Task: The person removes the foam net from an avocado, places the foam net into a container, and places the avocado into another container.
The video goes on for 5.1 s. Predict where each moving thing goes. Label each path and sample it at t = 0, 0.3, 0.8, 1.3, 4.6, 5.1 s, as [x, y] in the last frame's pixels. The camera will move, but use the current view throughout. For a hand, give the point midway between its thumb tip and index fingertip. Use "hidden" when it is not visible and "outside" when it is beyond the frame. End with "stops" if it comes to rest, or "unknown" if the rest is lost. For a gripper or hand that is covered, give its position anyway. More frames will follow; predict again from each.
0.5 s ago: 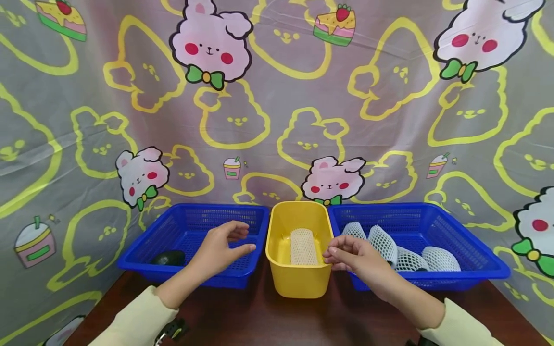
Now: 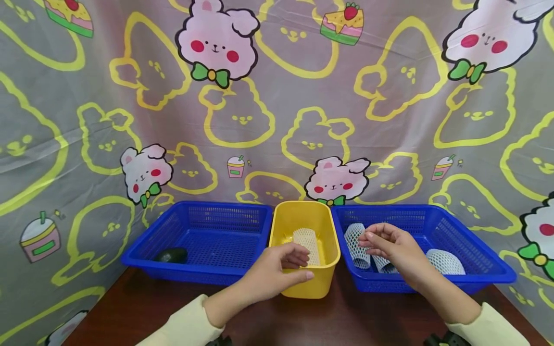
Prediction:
left hand: [312, 266] [341, 289] [357, 293] [362, 287] [362, 276] [361, 276]
right hand: [366, 233] [383, 228] [417, 222] [439, 229] unknown

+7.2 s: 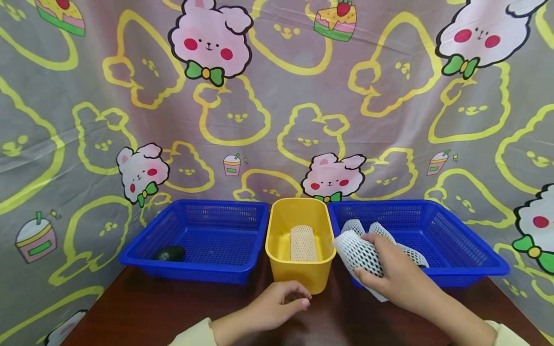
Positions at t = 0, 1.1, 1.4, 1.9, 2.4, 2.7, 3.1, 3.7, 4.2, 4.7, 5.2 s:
white foam net sleeve: [359, 259] [305, 312] [299, 317] [295, 322] [295, 321] [298, 321] [303, 321] [305, 320] stops
dark green avocado: [361, 259] [307, 312] [300, 317] [296, 322] [297, 321] [300, 321] [305, 321] stops
left hand: [310, 304] [281, 304] [277, 308] [276, 316] [277, 317] [278, 319] [277, 322] [283, 325] [295, 322] [298, 323] [302, 325]
right hand: [358, 253] [305, 316] [297, 320] [294, 326] [293, 324] [298, 322] [310, 319] stops

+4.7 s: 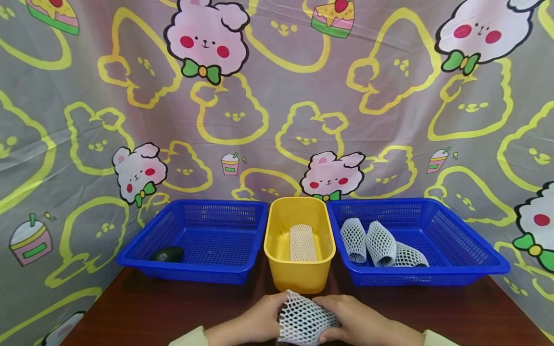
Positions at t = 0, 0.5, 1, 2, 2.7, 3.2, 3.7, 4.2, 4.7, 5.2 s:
white foam net sleeve: [306, 319] [306, 319] [304, 319] [307, 315] [304, 316] [303, 316] [310, 316] [324, 304] [327, 292] [317, 251]
dark green avocado: [305, 319] [303, 319] [298, 318] [278, 312] [277, 312] [276, 312] [275, 312] [272, 306] [268, 304] [263, 302]
left hand: [297, 323] [301, 325] [294, 323] [283, 316] [282, 316] [281, 316] [278, 315] [273, 309] [267, 306] [263, 305]
right hand: [313, 321] [313, 321] [314, 322] [320, 316] [308, 318] [308, 319] [316, 315] [326, 303] [331, 289] [323, 252]

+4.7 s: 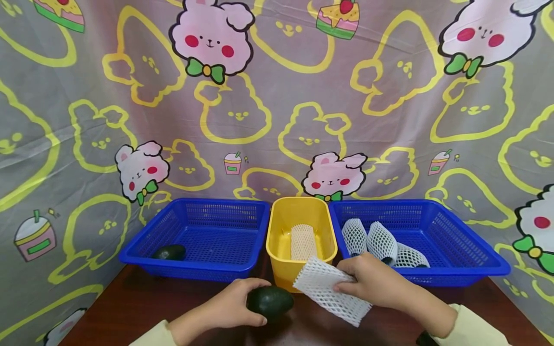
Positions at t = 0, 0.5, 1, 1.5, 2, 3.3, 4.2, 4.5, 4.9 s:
white foam net sleeve: [330, 291] [320, 253] [303, 222] [294, 224] [289, 231] [283, 242] [287, 240] stops
dark green avocado: [270, 303] [266, 301] [265, 300] [264, 300] [263, 300] [260, 301] [249, 286] [236, 268] [221, 246]
left hand: [269, 305] [265, 304] [264, 303] [263, 303] [262, 303] [260, 303] [246, 287] [234, 268] [220, 248]
right hand: [334, 289] [325, 251] [307, 221] [297, 224] [293, 229] [286, 240] [283, 218] [276, 224] [261, 244]

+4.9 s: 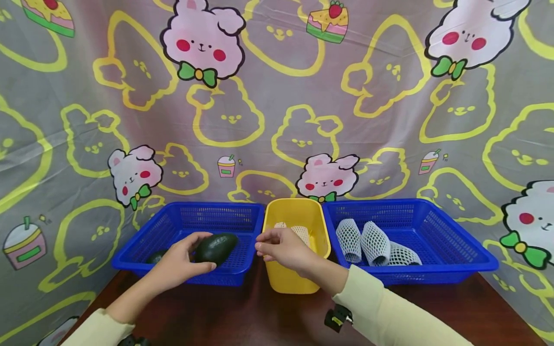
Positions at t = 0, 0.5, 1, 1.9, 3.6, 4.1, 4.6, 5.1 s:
dark green avocado: [216, 249] [201, 236] [194, 233] [195, 237] [195, 243] [195, 243] [196, 241] [190, 242]
left hand: [214, 250] [199, 238] [192, 236] [190, 242] [188, 244] [188, 243] [190, 239] [192, 235]
right hand: [255, 246] [242, 279] [242, 280] [241, 268] [241, 269] [241, 270] [242, 273] [247, 281]

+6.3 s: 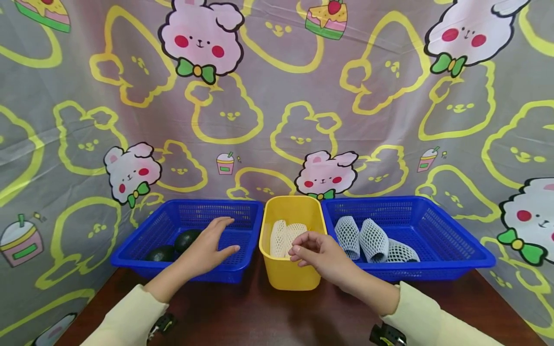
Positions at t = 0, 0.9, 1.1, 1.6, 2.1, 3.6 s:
left hand: [235, 233] [303, 254] [315, 265] [333, 282] [343, 279] [349, 269]
right hand: [292, 248] [341, 221] [356, 215] [377, 211] [393, 216] [397, 246]

